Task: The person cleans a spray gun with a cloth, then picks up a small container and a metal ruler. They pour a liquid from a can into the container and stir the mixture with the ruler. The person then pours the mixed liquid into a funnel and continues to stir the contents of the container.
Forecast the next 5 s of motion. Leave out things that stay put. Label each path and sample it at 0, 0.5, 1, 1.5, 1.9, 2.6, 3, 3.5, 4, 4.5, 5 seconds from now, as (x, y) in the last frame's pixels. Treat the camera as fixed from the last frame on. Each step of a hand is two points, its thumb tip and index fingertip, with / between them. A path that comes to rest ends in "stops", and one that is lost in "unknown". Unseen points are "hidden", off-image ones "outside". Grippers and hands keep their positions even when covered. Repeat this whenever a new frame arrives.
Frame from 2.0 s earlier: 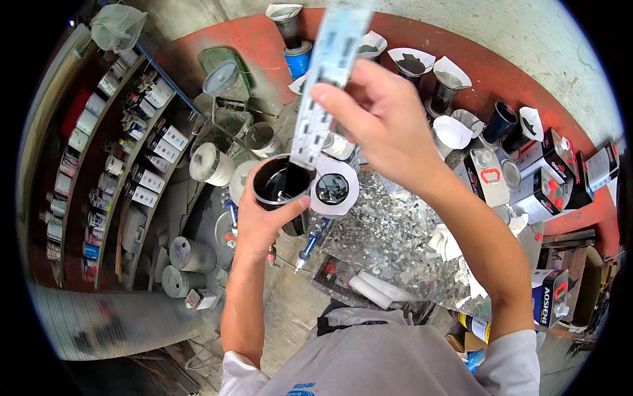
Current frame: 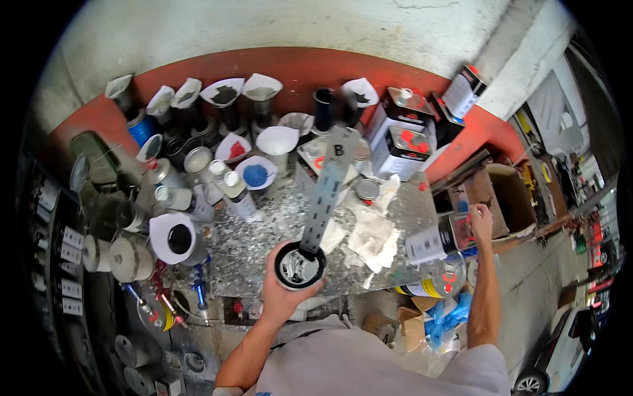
small black mixing cup: (300, 266) (283, 251) (285, 250) (296, 247) (304, 247) (310, 249) (311, 247) (313, 246) (313, 247) (315, 247) (306, 251)
metal mixing ruler marked B: (325, 196) (289, 177) (286, 183) (309, 186) (322, 187) (331, 191) (332, 190) (334, 190) (333, 189) (336, 190) (320, 188)
rectangular solvent can with red handle: (442, 239) (453, 237) (449, 235) (429, 236) (386, 257) (342, 261) (336, 258) (336, 254) (337, 255) (352, 255) (419, 241)
left hand: (321, 283)/(290, 244) (309, 266)/(275, 228) (308, 266)/(276, 230) (315, 260)/(286, 230) (320, 261)/(292, 230) (324, 259)/(294, 234) (324, 258)/(295, 232) (326, 257)/(298, 232) (328, 258)/(298, 232) (331, 258)/(301, 232) (327, 265)/(296, 233)
right hand: (471, 207)/(470, 211) (459, 254)/(473, 250) (432, 255)/(468, 259) (431, 260)/(469, 236) (402, 290)/(442, 238) (392, 295)/(411, 233) (395, 291)/(408, 228) (396, 290)/(407, 225) (395, 290)/(407, 225) (397, 291)/(416, 229) (426, 264)/(464, 233)

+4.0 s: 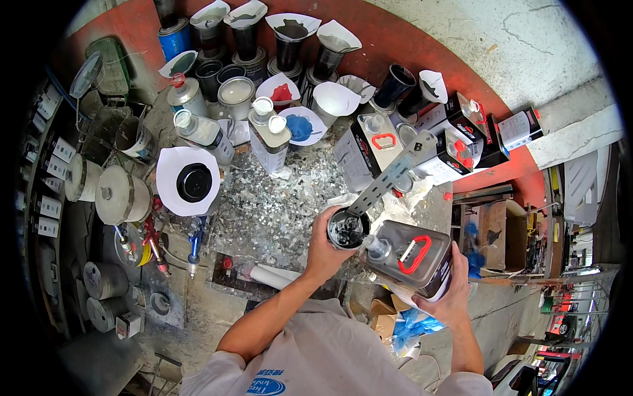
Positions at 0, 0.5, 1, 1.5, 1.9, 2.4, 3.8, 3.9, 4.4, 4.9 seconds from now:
small black mixing cup: (347, 229) (349, 230) (343, 233) (324, 237) (329, 237) (336, 244) (333, 230) (332, 227) (332, 223) (331, 218)
metal mixing ruler marked B: (390, 176) (391, 178) (378, 170) (346, 166) (363, 166) (394, 190) (424, 186) (419, 191) (442, 202) (417, 198)
rectangular solvent can with red handle: (409, 260) (424, 262) (472, 257) (480, 244) (470, 265) stops
left hand: (358, 245)/(337, 208) (361, 246)/(340, 209) (359, 254)/(339, 210) (342, 257)/(316, 215) (346, 258)/(322, 214) (348, 269)/(331, 218) (346, 256)/(328, 204) (347, 254)/(328, 202) (347, 248)/(329, 198) (345, 245)/(326, 193)
right hand: (418, 299)/(454, 242) (418, 300)/(457, 247) (443, 279)/(480, 262) (457, 253)/(483, 268) (471, 274)/(491, 283) (382, 215)/(382, 196) (398, 210)/(403, 203) (392, 214)/(396, 207) (409, 221)/(405, 206) (395, 216)/(397, 209)

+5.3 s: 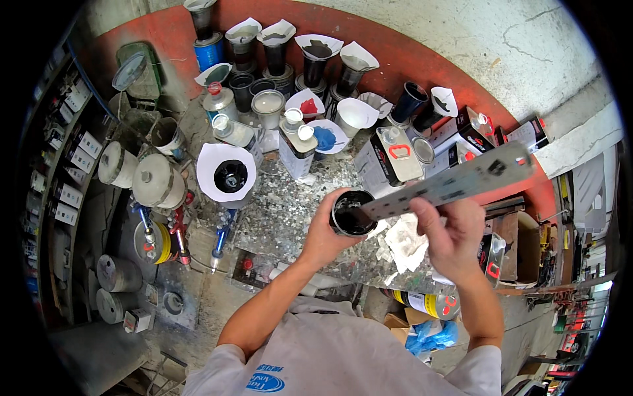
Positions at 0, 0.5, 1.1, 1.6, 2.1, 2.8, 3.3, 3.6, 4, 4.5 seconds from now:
metal mixing ruler marked B: (440, 188) (418, 192) (443, 172) (435, 194) (427, 191) (440, 172) (447, 189) (443, 174) (432, 201) (431, 184)
right hand: (412, 205)/(413, 199) (396, 208)/(401, 206) (421, 188)/(424, 185) (406, 211)/(405, 196) (408, 204)/(409, 197) (419, 189)/(423, 185) (418, 205)/(422, 200) (418, 190)/(423, 186) (402, 216)/(408, 211) (410, 200)/(413, 197)

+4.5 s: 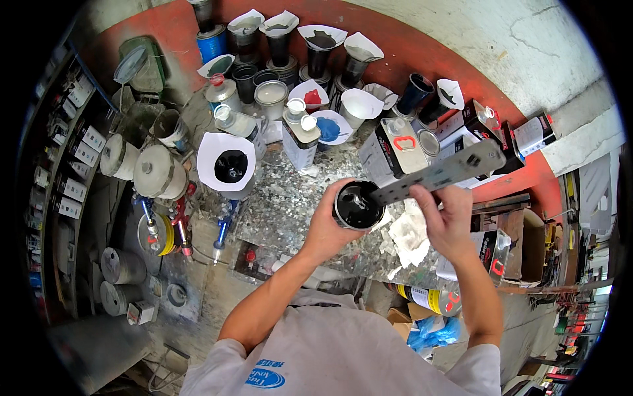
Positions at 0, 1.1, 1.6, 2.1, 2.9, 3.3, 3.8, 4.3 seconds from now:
small black mixing cup: (358, 205) (355, 206) (354, 206) (354, 208) (358, 207) (372, 214) (368, 211) (370, 223)
metal mixing ruler marked B: (435, 175) (438, 185) (426, 186) (450, 154) (469, 192) (441, 171) (439, 200) (429, 184)
left hand: (369, 230)/(354, 182) (369, 230)/(352, 182) (367, 229)/(349, 183) (365, 232)/(348, 184) (371, 230)/(354, 183) (382, 238)/(370, 187) (376, 240)/(370, 187) (367, 253)/(378, 197)
right hand: (412, 191)/(416, 188) (407, 202)/(413, 199) (404, 199)/(404, 182) (427, 172)/(436, 141) (458, 190)/(479, 160) (424, 182)/(434, 150) (407, 215)/(401, 200) (414, 197)/(408, 189)

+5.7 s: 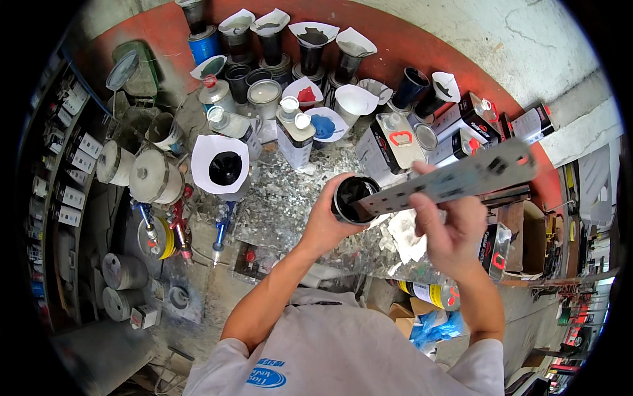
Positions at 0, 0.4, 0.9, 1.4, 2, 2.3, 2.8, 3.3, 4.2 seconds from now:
small black mixing cup: (356, 200) (356, 205) (354, 206) (346, 211) (265, 221) (225, 223) (193, 203) (185, 192) (173, 187)
metal mixing ruler marked B: (442, 184) (436, 161) (461, 163) (426, 194) (312, 197) (188, 98) (153, 113) (175, 97) (297, 72)
left hand: (369, 228)/(355, 177) (369, 231)/(352, 180) (366, 232)/(350, 181) (363, 239)/(343, 185) (290, 245)/(252, 194) (252, 244)/(209, 197) (222, 222)/(179, 179) (214, 209)/(172, 169) (201, 204)/(160, 166)
right hand: (414, 198)/(412, 176) (416, 177)/(418, 170) (438, 171)/(440, 163) (390, 213)/(398, 207) (288, 222)/(276, 195) (176, 147)/(169, 107) (147, 156)/(137, 121) (167, 130)/(163, 103) (313, 56)/(319, 27)

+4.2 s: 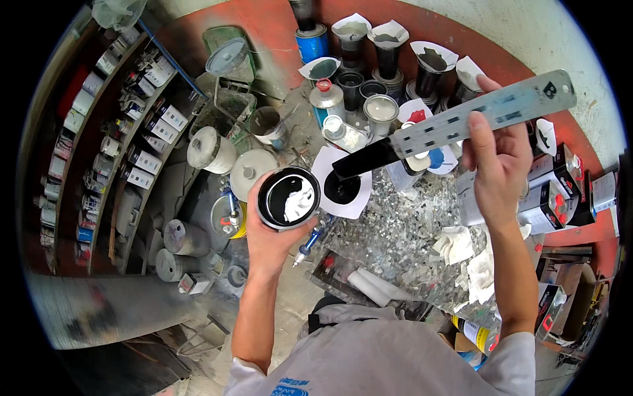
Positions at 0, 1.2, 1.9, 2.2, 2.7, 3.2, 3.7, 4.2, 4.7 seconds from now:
small black mixing cup: (289, 198) (293, 196) (296, 195) (297, 195) (296, 191) (352, 233) (452, 254) (451, 247) (452, 248)
metal mixing ruler marked B: (455, 125) (465, 121) (469, 123) (469, 123) (466, 108) (346, 114) (493, 198) (486, 200) (480, 197)
rectangular solvent can with red handle: (544, 307) (544, 307) (544, 307) (544, 307) (544, 307) (544, 307) (529, 307) (531, 300) (508, 307)
left hand: (318, 222)/(275, 173) (311, 215)/(281, 172) (306, 215)/(283, 171) (307, 217)/(283, 172) (315, 213)/(288, 168) (375, 267)/(351, 200) (457, 278)/(455, 233) (455, 268)/(451, 229) (458, 266)/(449, 228)
right hand: (476, 116)/(479, 80) (477, 117)/(483, 85) (478, 119)/(485, 88) (480, 120)/(485, 87) (505, 94)/(498, 56) (415, 199)/(423, 163) (512, 318)/(526, 336) (530, 309)/(544, 321) (496, 334)/(538, 311)

